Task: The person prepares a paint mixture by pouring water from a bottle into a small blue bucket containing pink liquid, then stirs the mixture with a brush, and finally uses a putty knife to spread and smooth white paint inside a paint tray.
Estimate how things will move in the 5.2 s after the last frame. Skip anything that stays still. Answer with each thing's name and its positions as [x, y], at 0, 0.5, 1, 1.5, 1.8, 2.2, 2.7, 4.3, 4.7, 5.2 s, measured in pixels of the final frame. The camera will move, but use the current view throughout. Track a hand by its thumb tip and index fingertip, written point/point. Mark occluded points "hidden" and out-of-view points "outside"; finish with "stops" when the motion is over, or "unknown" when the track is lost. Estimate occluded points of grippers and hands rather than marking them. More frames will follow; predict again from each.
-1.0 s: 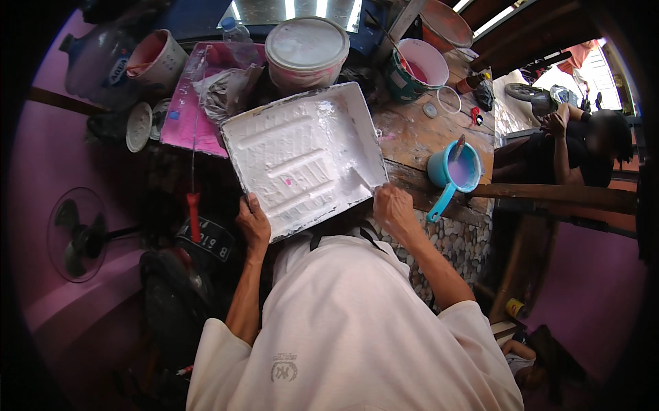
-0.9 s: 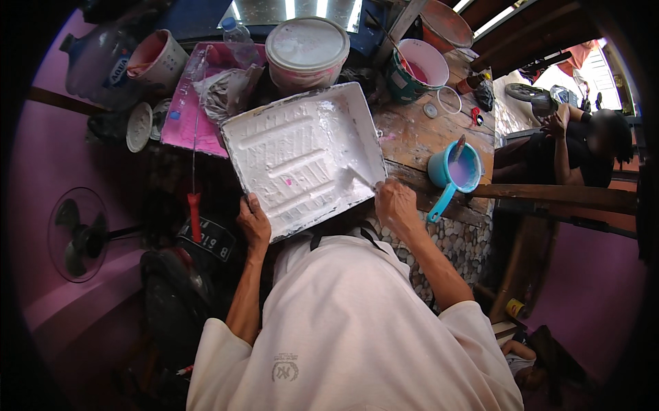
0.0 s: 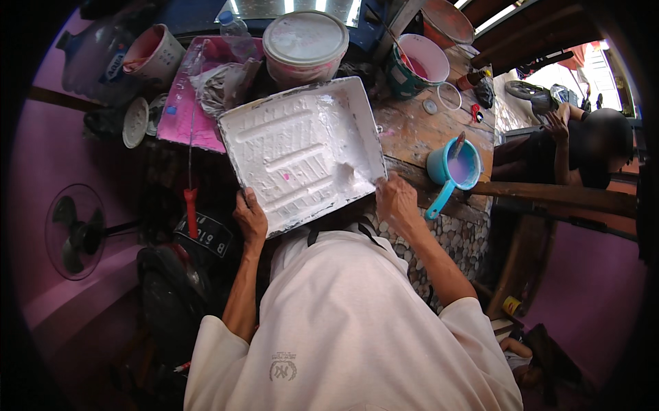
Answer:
metal putty knife: [364, 179] [366, 165] [364, 149] [367, 184] [367, 184] [373, 181] [376, 175] [374, 182] [379, 179] [369, 177]
right hand: [382, 193]/[382, 187] [378, 179]/[378, 174] [378, 163]/[379, 159] [378, 199]/[379, 197] [378, 195]/[380, 197] [389, 188]/[389, 182] [393, 179]/[392, 171] [388, 189]/[390, 188] [392, 185]/[393, 179] [388, 179]/[387, 172]

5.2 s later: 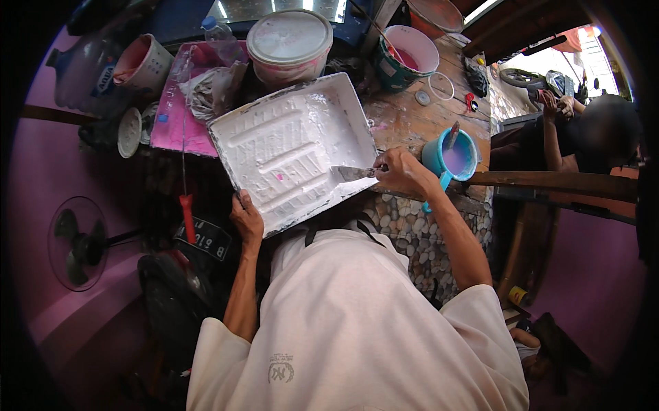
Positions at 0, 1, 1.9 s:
metal putty knife: [364, 173] [361, 152] [368, 174]

